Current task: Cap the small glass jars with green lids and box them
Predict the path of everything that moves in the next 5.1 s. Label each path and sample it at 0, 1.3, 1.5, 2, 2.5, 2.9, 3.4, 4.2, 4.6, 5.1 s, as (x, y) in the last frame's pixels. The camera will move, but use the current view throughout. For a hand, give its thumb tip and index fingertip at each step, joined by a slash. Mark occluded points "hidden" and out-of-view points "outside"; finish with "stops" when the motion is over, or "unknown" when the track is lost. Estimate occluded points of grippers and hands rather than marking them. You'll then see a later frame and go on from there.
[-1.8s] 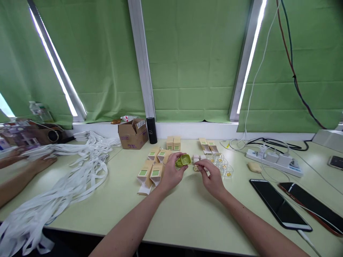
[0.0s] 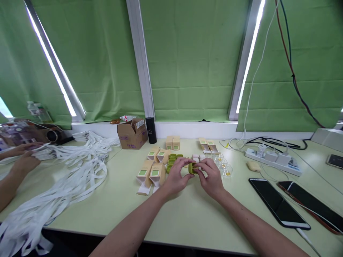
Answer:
left hand: (192, 175)/(194, 163) (191, 175)/(194, 163) (190, 173)/(192, 161) (189, 168)/(190, 158) (188, 168)/(189, 169) (188, 167)/(188, 170) (187, 166)/(187, 169) (186, 166)/(186, 169) (183, 163)/(184, 165) (189, 172)/(191, 159)
right hand: (198, 168)/(194, 167) (198, 171)/(192, 168) (199, 171)/(195, 161) (198, 172)/(194, 160) (197, 172)/(195, 163) (197, 172)/(194, 162) (197, 172)/(194, 162) (197, 171)/(194, 162) (198, 170)/(196, 160) (198, 170)/(193, 158)

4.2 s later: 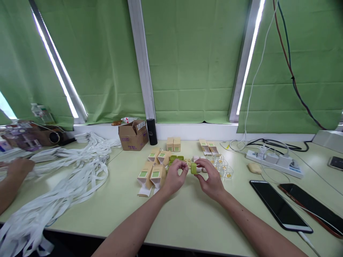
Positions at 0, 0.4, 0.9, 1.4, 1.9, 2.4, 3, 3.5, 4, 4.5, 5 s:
green square lid: (193, 168) (195, 167) (194, 167) (192, 167) (192, 167) (193, 167) (193, 165) (191, 165) (192, 167) (193, 170) (186, 160)
left hand: (187, 167)/(187, 171) (184, 165)/(185, 167) (190, 174)/(192, 161) (189, 172)/(192, 161) (189, 171)/(191, 161) (189, 171)/(191, 161) (190, 171)/(190, 161) (188, 164)/(186, 171) (185, 164)/(187, 169) (189, 173)/(196, 165) (188, 166)/(186, 156)
right hand: (197, 173)/(195, 163) (198, 171)/(197, 162) (199, 172)/(194, 160) (198, 173)/(191, 166) (198, 173)/(190, 166) (199, 172)/(190, 167) (198, 173)/(197, 160) (197, 174)/(195, 160) (195, 171)/(195, 161) (196, 169)/(195, 161) (204, 165)/(201, 160)

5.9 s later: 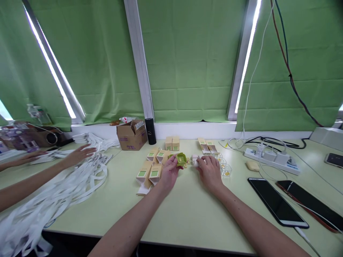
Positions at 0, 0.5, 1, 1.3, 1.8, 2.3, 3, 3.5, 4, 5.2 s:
green square lid: (181, 159) (182, 159) (185, 161) (186, 162) (187, 163) (188, 164) (190, 165) (188, 165) stops
white cylindrical insert: (196, 163) (195, 160) (197, 161) (197, 162) (195, 164) (194, 165) (194, 166) (192, 166) (191, 164) (189, 167)
left hand: (178, 159)/(181, 157) (179, 159)/(181, 154) (182, 160)/(184, 156) (185, 161)/(185, 157) (188, 164)/(187, 158) (191, 166)/(188, 160) (193, 170)/(188, 165) (195, 170)/(190, 161) (192, 167)/(190, 157) (193, 166)/(193, 159)
right hand: (200, 166)/(197, 162) (199, 162)/(195, 161) (199, 163)/(198, 159) (198, 165)/(197, 159) (196, 163)/(194, 161) (194, 164)/(193, 163) (194, 164)/(194, 165) (192, 168)/(192, 161) (192, 169)/(192, 160) (195, 170)/(187, 160)

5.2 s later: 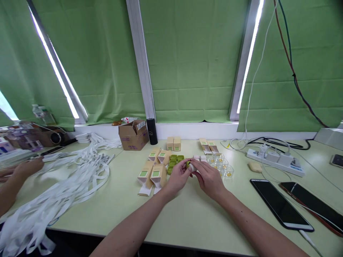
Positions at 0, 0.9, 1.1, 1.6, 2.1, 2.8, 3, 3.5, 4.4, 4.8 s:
green square lid: (188, 165) (189, 166) (189, 165) (189, 165) (191, 170) (191, 166) (191, 166) (193, 165) (180, 158) (180, 158)
white cylindrical insert: (191, 167) (191, 166) (191, 166) (191, 166) (190, 165) hidden hidden hidden (184, 157) (184, 156)
left hand: (195, 166)/(194, 160) (197, 169)/(194, 159) (196, 168)/(194, 160) (195, 167)/(193, 160) (189, 162)/(193, 164) (190, 162)/(193, 172) (188, 161)/(192, 174) (189, 172)/(190, 155) (184, 160)/(184, 153) (183, 160)/(183, 155)
right hand: (196, 171)/(189, 161) (196, 171)/(190, 162) (195, 171)/(190, 163) (194, 172)/(191, 162) (195, 171)/(194, 162) (196, 172)/(192, 161) (196, 171)/(192, 161) (196, 167)/(195, 162) (209, 169)/(210, 170) (210, 174)/(211, 177)

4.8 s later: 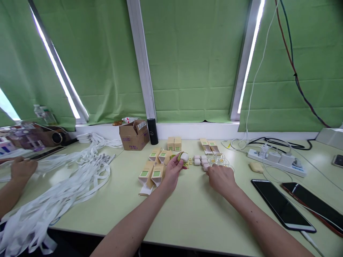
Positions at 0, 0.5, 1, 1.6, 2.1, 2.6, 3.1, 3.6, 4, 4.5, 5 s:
green square lid: (181, 158) (180, 158) (180, 157) (180, 158) (180, 158) (180, 158) (181, 158) (188, 163) (190, 165) (191, 166) (193, 166)
white cylindrical insert: (184, 156) (184, 156) (183, 156) (184, 157) (184, 157) (184, 158) (186, 158) (193, 164) (194, 165) (195, 166) hidden
small clear glass jar: (207, 173) (200, 173) (199, 163) (200, 163) (197, 166) (195, 169) (197, 167) stops
left hand: (184, 160)/(184, 155) (184, 160)/(183, 155) (183, 159)/(183, 155) (183, 160)/(184, 155) (184, 160)/(183, 154) (185, 162)/(182, 152) (187, 163)/(183, 153) (193, 170)/(190, 157) (194, 172)/(191, 159) stops
right hand: (211, 174)/(212, 177) (207, 174)/(200, 166) (199, 165)/(198, 160) (205, 161)/(198, 158) (197, 170)/(197, 159) (195, 177)/(195, 160) (203, 162)/(199, 159) (200, 163)/(198, 164) stops

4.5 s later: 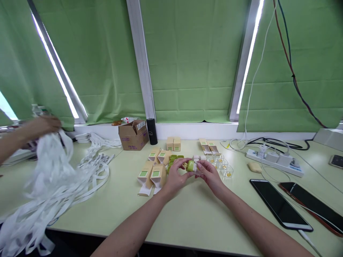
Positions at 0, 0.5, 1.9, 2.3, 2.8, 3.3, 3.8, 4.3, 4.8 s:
green square lid: (190, 166) (192, 166) (193, 166) (194, 165) (195, 163) (192, 168) (191, 172) (192, 176) (193, 178)
small clear glass jar: (197, 168) (197, 168) (194, 163) (195, 162) (196, 160) (196, 168) (193, 175) (193, 182) (194, 183)
small open tan carton: (205, 147) (205, 147) (205, 147) (205, 147) (205, 147) (205, 147) (205, 147) (203, 143) (196, 141)
left hand: (195, 173)/(192, 160) (194, 173)/(192, 159) (192, 167)/(190, 162) (191, 166)/(189, 162) (187, 162)/(187, 161) (193, 176)/(192, 163) (193, 180)/(194, 169) (194, 184)/(195, 174) (195, 175)/(194, 168)
right hand: (198, 164)/(197, 165) (198, 164)/(197, 165) (196, 166)/(196, 160) (194, 169)/(194, 159) (201, 164)/(197, 160) (197, 175)/(198, 158) (216, 154)/(212, 150) (205, 153)/(203, 153) (200, 146)/(198, 146)

